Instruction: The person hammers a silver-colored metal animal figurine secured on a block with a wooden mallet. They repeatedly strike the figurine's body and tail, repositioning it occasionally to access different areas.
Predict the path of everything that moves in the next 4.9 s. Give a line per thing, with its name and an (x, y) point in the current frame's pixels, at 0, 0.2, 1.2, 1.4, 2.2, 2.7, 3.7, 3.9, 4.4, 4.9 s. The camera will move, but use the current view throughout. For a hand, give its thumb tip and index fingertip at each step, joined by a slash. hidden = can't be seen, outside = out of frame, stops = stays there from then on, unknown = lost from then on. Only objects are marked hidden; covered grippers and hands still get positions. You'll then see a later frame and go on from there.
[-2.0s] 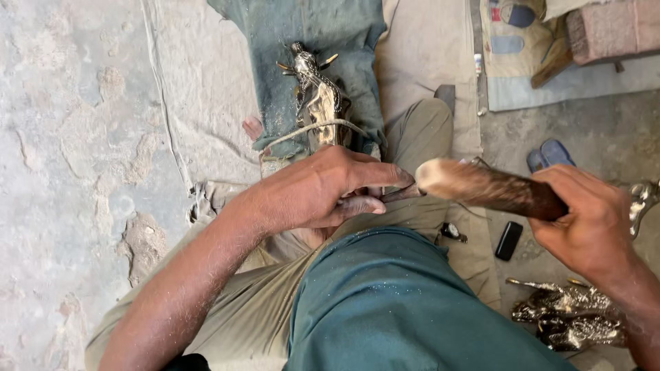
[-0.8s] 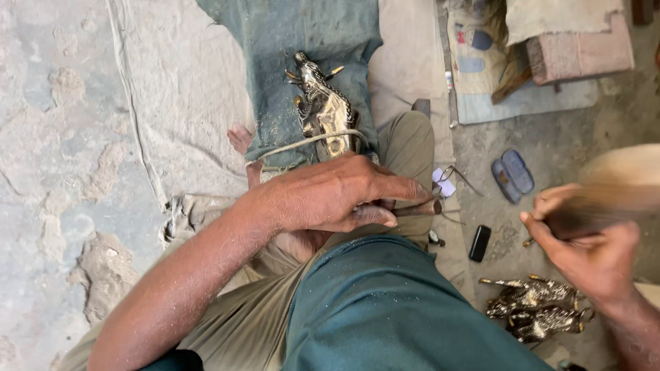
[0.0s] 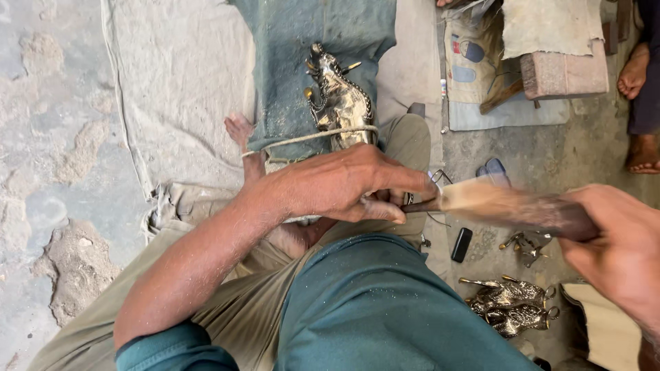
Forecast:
wooden mallet stick: (518, 209) (635, 212) (637, 137) (655, 161) (640, 154) (616, 147) (551, 147) (601, 148) (498, 167) (422, 139)
small metal chisel: (418, 206) (424, 203) (414, 193) (409, 190) (393, 169) (375, 172) (367, 176) (365, 169) (281, 147) (334, 159)
left hand: (402, 223)/(433, 193) (406, 223)/(441, 193) (399, 215)/(424, 181) (394, 208)/(423, 176) (379, 189)/(398, 154) (368, 197)/(376, 163) (362, 199)/(375, 171) (359, 196)/(370, 165) (300, 168)/(290, 155) (343, 174)/(348, 154)
right hand: (553, 221)/(560, 207) (575, 209)/(586, 209) (584, 201)/(587, 182) (582, 185)/(591, 180) (572, 160)/(587, 156) (541, 165)/(558, 168) (536, 180)/(547, 169) (529, 168)/(549, 165) (440, 182)/(457, 180) (397, 183)/(404, 151)

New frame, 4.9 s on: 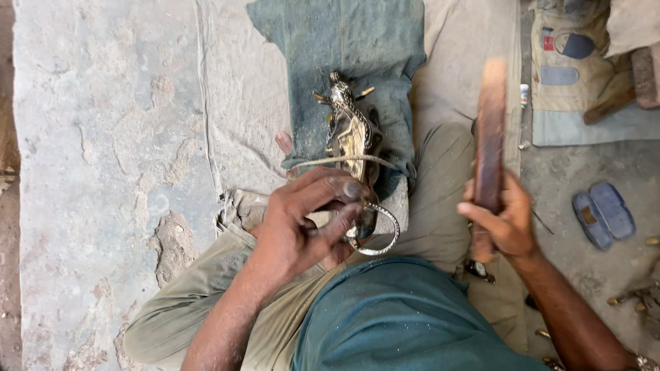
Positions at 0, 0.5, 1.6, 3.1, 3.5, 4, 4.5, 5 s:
wooden mallet stick: (489, 157) (500, 124) (471, 108) (426, 80) (418, 80) (391, 78) (399, 76) (418, 75)
small metal chisel: (350, 193) (373, 181) (370, 186) (348, 177) (344, 181) (339, 186) (337, 184) (342, 190)
left hand: (360, 208)/(364, 188) (368, 206)/(372, 171) (368, 214)/(368, 180) (357, 201)/(346, 170) (357, 202)/(342, 173) (354, 204)/(336, 179) (350, 204)/(333, 175) (355, 205)/(342, 181)
right hand: (454, 208)/(465, 171) (463, 190)/(467, 170) (475, 183)/(462, 151) (469, 125)/(473, 96) (441, 135)/(423, 110) (439, 124)/(421, 90) (445, 131)/(438, 97) (445, 139)/(430, 108)

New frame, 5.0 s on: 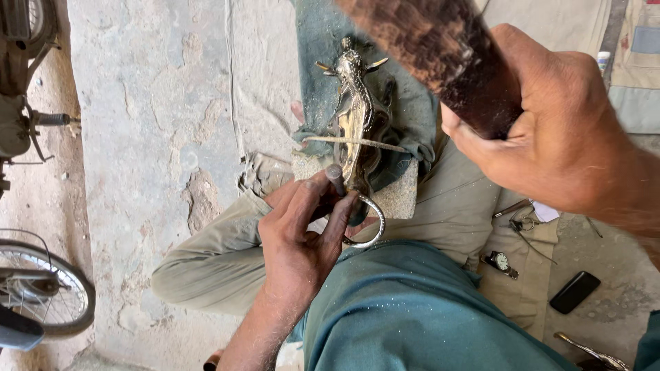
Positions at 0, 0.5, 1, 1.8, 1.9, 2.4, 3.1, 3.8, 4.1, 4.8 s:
wooden mallet stick: (438, 49) (366, 94) (370, 179) (372, 163) (357, 139) (349, 188) (535, 141) (611, 214) (604, 158) (480, 177)
small metal chisel: (336, 179) (342, 179) (343, 181) (344, 185) (344, 185) (363, 183) (388, 180) (394, 188) (384, 180) (379, 187)
left hand: (350, 197)/(337, 170) (350, 202)/(340, 173) (355, 212)/(346, 190) (350, 211)/(345, 198) (351, 212)/(348, 196) (352, 217)/(349, 197) (352, 203)/(385, 165) (361, 203)/(394, 170) (361, 199)/(382, 164) (361, 204)/(379, 171)
right hand: (463, 135)/(448, 95) (473, 145)/(460, 96) (481, 165)/(449, 127) (492, 177)/(458, 137) (484, 168)/(450, 123) (467, 181)/(449, 151) (482, 227)/(499, 206) (520, 207)/(532, 206) (510, 207)/(522, 207) (511, 224)/(538, 204)

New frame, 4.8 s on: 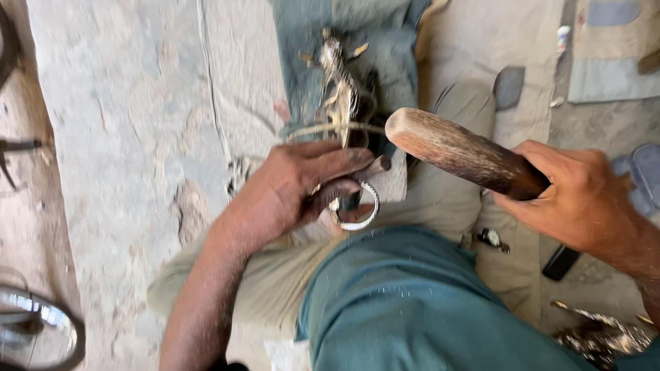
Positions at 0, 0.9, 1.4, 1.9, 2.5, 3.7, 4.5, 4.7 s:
wooden mallet stick: (466, 155) (458, 148) (574, 96) (579, 51) (566, 119) (470, 36) (532, 65) (465, 73)
small metal chisel: (373, 168) (361, 168) (342, 169) (358, 161) (366, 184) (352, 126) (370, 139) (357, 128)
left hand: (357, 188)/(372, 153) (346, 192)/(356, 158) (340, 195)/(336, 159) (347, 190)/(355, 147) (353, 205)/(361, 167) (351, 158)/(348, 122) (357, 168)/(367, 128) (354, 163)/(358, 122)
right hand: (501, 196)/(524, 174) (493, 192)/(503, 170) (496, 183)/(514, 142) (508, 152)/(516, 137) (523, 146)/(533, 137) (463, 108)/(454, 82) (477, 133)/(473, 105) (475, 140)/(470, 114)

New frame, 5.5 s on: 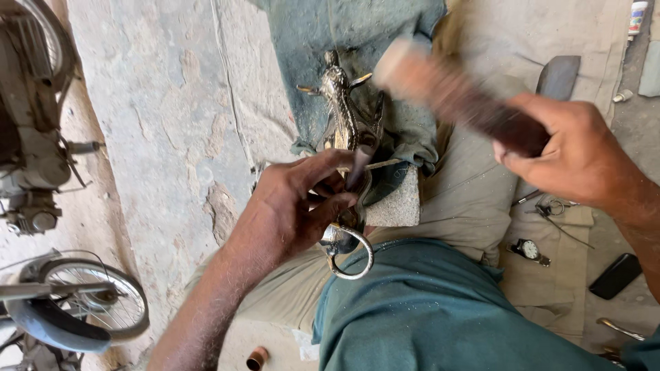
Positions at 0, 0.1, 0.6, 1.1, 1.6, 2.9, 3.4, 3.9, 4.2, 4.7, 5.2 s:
wooden mallet stick: (462, 100) (558, 68) (469, 69) (528, 83) (446, 113) (471, 112) (448, 151) (534, 108) (467, 138) (450, 178) (555, 124)
small metal chisel: (357, 169) (344, 156) (356, 160) (353, 160) (362, 160) (369, 171) (380, 185) (382, 185) (381, 185) (388, 203) (377, 189)
left hand: (354, 197)/(356, 158) (349, 191)/(348, 153) (350, 196)/(352, 155) (350, 191)/(350, 151) (354, 193)/(358, 152) (363, 206)/(368, 167) (371, 213)/(378, 171) (370, 215)/(384, 174) (371, 213)/(380, 171) (377, 221)/(387, 186) (366, 212)/(378, 177)
right hand: (502, 151)/(494, 122) (501, 131)/(505, 103) (489, 148)/(479, 124) (481, 158)/(479, 127) (486, 162)/(485, 135) (484, 176)/(486, 155) (491, 189)/(484, 161) (490, 188)/(492, 162) (493, 189)/(499, 163) (496, 202)/(489, 174) (486, 192)/(499, 174)

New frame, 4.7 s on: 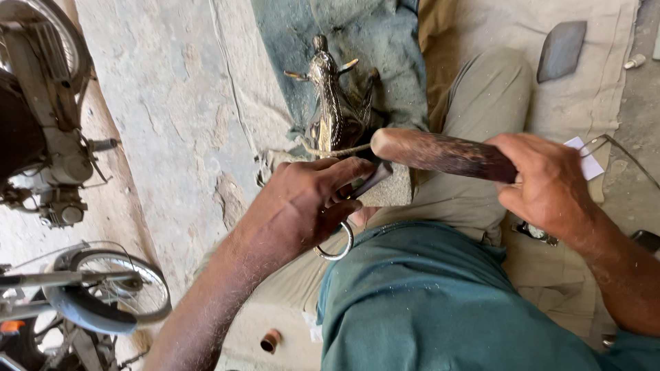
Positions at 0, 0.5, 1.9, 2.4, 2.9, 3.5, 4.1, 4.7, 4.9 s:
wooden mallet stick: (445, 155) (551, 92) (543, 90) (482, 118) (470, 90) (451, 84) (450, 18) (406, 79) (400, 19)
small metal chisel: (369, 181) (361, 168) (351, 144) (359, 151) (352, 147) (341, 146) (331, 148) (321, 151) (321, 153)
left hand: (360, 200)/(368, 164) (350, 192)/(362, 156) (347, 178)/(352, 143) (352, 182)/(361, 138) (348, 180)/(352, 139) (342, 177)/(343, 140) (335, 180)/(336, 138) (329, 180)/(326, 145) (329, 182)/(325, 147)
right hand: (493, 177)/(484, 149) (480, 167)/(492, 147) (489, 170)/(500, 145) (520, 158)/(514, 122) (534, 140)/(520, 104) (504, 127)/(502, 91) (492, 111)/(486, 86) (502, 91)/(480, 66) (463, 84)/(450, 58)

